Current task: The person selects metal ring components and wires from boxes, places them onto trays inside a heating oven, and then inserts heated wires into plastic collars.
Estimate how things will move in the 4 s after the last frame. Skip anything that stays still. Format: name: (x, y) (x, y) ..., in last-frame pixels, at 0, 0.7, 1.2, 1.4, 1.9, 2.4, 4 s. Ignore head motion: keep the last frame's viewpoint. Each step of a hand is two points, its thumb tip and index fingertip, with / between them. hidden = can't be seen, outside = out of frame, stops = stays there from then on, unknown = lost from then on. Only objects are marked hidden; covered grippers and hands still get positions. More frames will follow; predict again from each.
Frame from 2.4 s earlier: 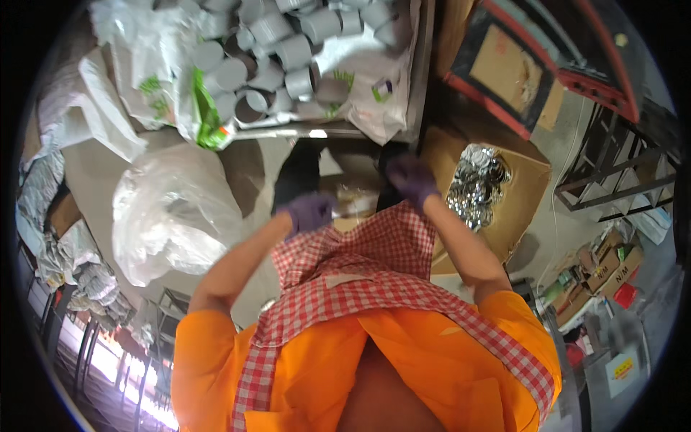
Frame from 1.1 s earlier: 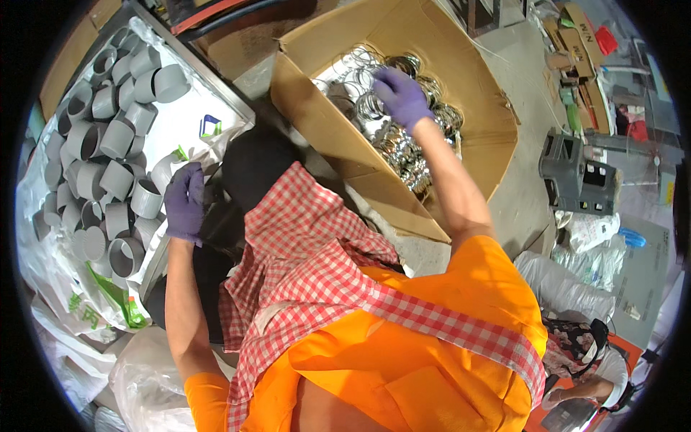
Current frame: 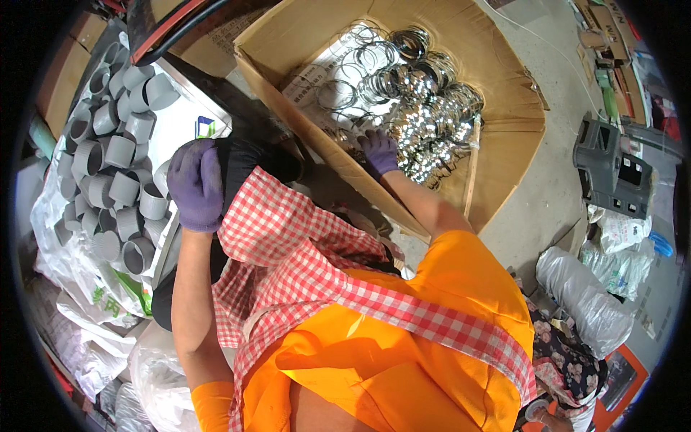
bunch of shiny metal rings: hidden hidden (347, 140) (340, 99) (348, 113) (315, 91) (376, 72)
left hand: (209, 152)/(209, 142) (213, 155)/(214, 145) (208, 163)/(209, 151) (207, 165)/(208, 153) (207, 164)/(208, 150) (209, 170)/(209, 155) (216, 163)/(214, 149)
right hand: (365, 152)/(360, 137) (336, 144)/(344, 134) (342, 144)/(346, 138) (349, 111)/(351, 114) (336, 130)/(341, 121) (308, 111)/(312, 103) (351, 83)/(362, 82)

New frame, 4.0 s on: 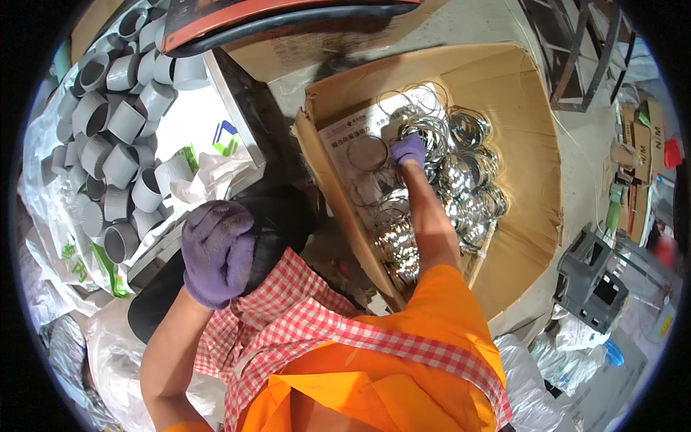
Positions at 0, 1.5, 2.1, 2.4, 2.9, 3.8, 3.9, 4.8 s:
bunch of shiny metal rings: (421, 137) (110, 199) (108, 162) (109, 156) (100, 174) (116, 177) (117, 173) (137, 177)
left hand: (245, 237)/(247, 224) (139, 215)/(122, 186) (111, 167)/(119, 147) (123, 163)/(123, 145) (106, 171)/(111, 165) (135, 167)/(145, 168) (137, 162)/(149, 166) (146, 198)/(142, 188)
right hand: (393, 139)/(403, 140) (133, 211)/(128, 207) (120, 164)/(125, 155) (126, 157)/(130, 151) (132, 154)/(125, 157) (166, 194)/(171, 175) (162, 192)/(164, 176) outside

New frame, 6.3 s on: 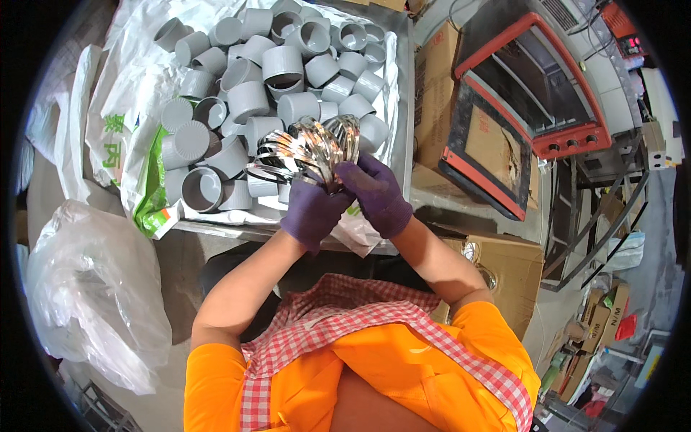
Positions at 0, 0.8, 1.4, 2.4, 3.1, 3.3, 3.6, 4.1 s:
bunch of shiny metal rings: (308, 149) (300, 148) (297, 157) (301, 173) (313, 164) (291, 151) (300, 153) (269, 157)
bunch of shiny metal rings: hidden (348, 131) (538, 97) (536, 80) stops
left hand: (355, 190)/(351, 174) (335, 174)/(341, 161) (298, 172)/(301, 175) (296, 184)/(297, 184) (319, 172)/(319, 171) (328, 172)/(329, 169) (342, 195)/(345, 185) (322, 168)/(326, 157)
right hand: (344, 167)/(334, 163) (348, 160)/(341, 155) (522, 109)/(528, 108) (541, 76)/(553, 76) (528, 79)/(530, 77) (403, 158)/(404, 141) (330, 170)/(322, 164) (334, 156)/(322, 153)

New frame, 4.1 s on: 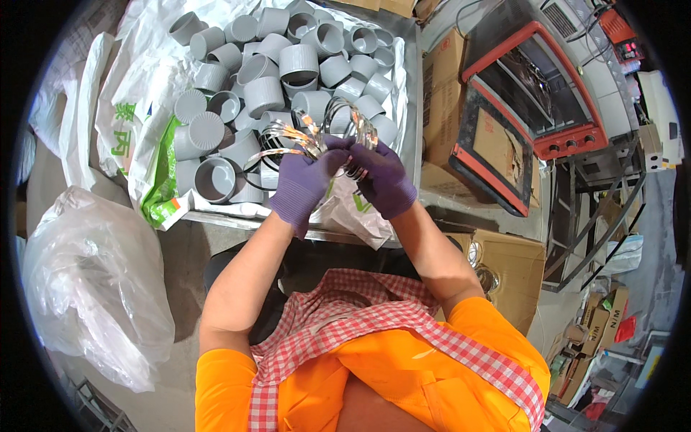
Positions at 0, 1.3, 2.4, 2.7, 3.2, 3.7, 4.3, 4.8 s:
bunch of shiny metal rings: (294, 144) (312, 145) (338, 147) (347, 135) (527, 118) (519, 139) hidden hidden
bunch of shiny metal rings: (351, 127) (496, 110) (486, 112) stops
few shiny metal rings: hidden hidden hidden (308, 178) (292, 176) (319, 187) (435, 230) (457, 226)
left hand: (345, 155)/(348, 146) (356, 165)/(353, 159) (381, 198)/(382, 185) (370, 190)/(373, 175) (345, 168)/(348, 162) (350, 223)/(345, 224) (451, 253)/(463, 247) (457, 254)/(461, 251)
right hand: (356, 145)/(344, 143) (485, 116)/(492, 117) (359, 176)/(346, 167) (363, 164)/(350, 161) (504, 128)/(503, 132) (517, 148)/(525, 144) (481, 276)/(483, 278) (447, 246)/(466, 255)

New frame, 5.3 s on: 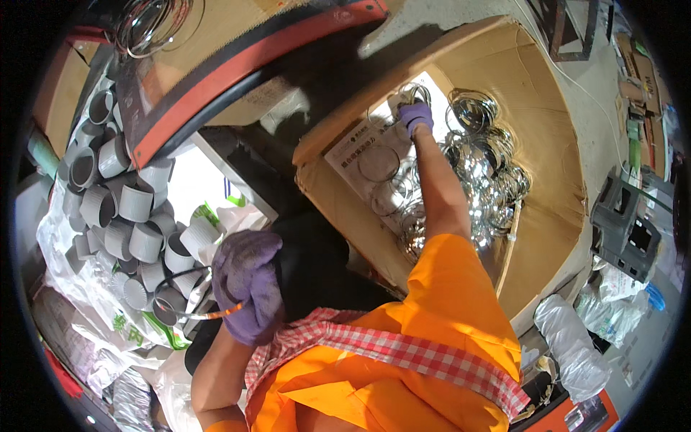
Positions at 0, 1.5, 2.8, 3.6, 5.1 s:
few shiny metal rings: (194, 294) (189, 323) (185, 325) (188, 337) (157, 322)
bunch of shiny metal rings: (410, 100) (415, 129) (426, 151) (405, 189) (126, 321)
left hand: (266, 264)/(272, 250) (242, 284)/(248, 263) (225, 283)/(231, 256) (222, 294)/(227, 268) (155, 309)/(153, 291)
right hand: (400, 104)/(408, 103) (406, 149)/(412, 150) (415, 174)/(417, 168) (404, 181)/(413, 180) (162, 319)/(132, 286)

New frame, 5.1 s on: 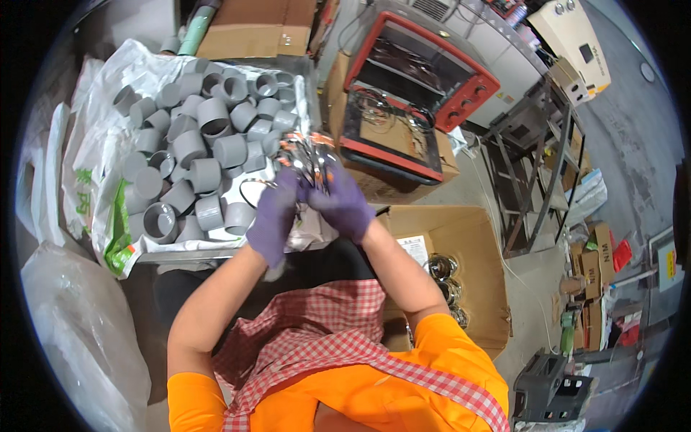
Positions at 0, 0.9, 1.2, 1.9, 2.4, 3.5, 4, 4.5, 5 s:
few shiny metal rings: (257, 192) (228, 171) (228, 168) (236, 178) (225, 165) (215, 193) (220, 185) (230, 198) (197, 210)
bunch of shiny metal rings: (308, 157) (271, 143) (262, 151) (260, 156) (248, 160) (432, 140) (417, 144) hidden hidden
left hand: (301, 183)/(307, 178) (227, 162)/(237, 159) (237, 167)/(238, 159) (215, 158)/(243, 155) (248, 186)/(253, 171) (226, 178)/(232, 174) (242, 186)/(245, 186) (243, 198)/(245, 204) (209, 211)/(210, 207)
right hand: (303, 189)/(305, 160) (296, 154)/(286, 149) (273, 161)/(268, 152) (267, 166)/(259, 151) (246, 184)/(251, 172) (428, 117)/(416, 123) (405, 150)/(421, 146) (452, 206)/(456, 203) (395, 301)/(417, 294)

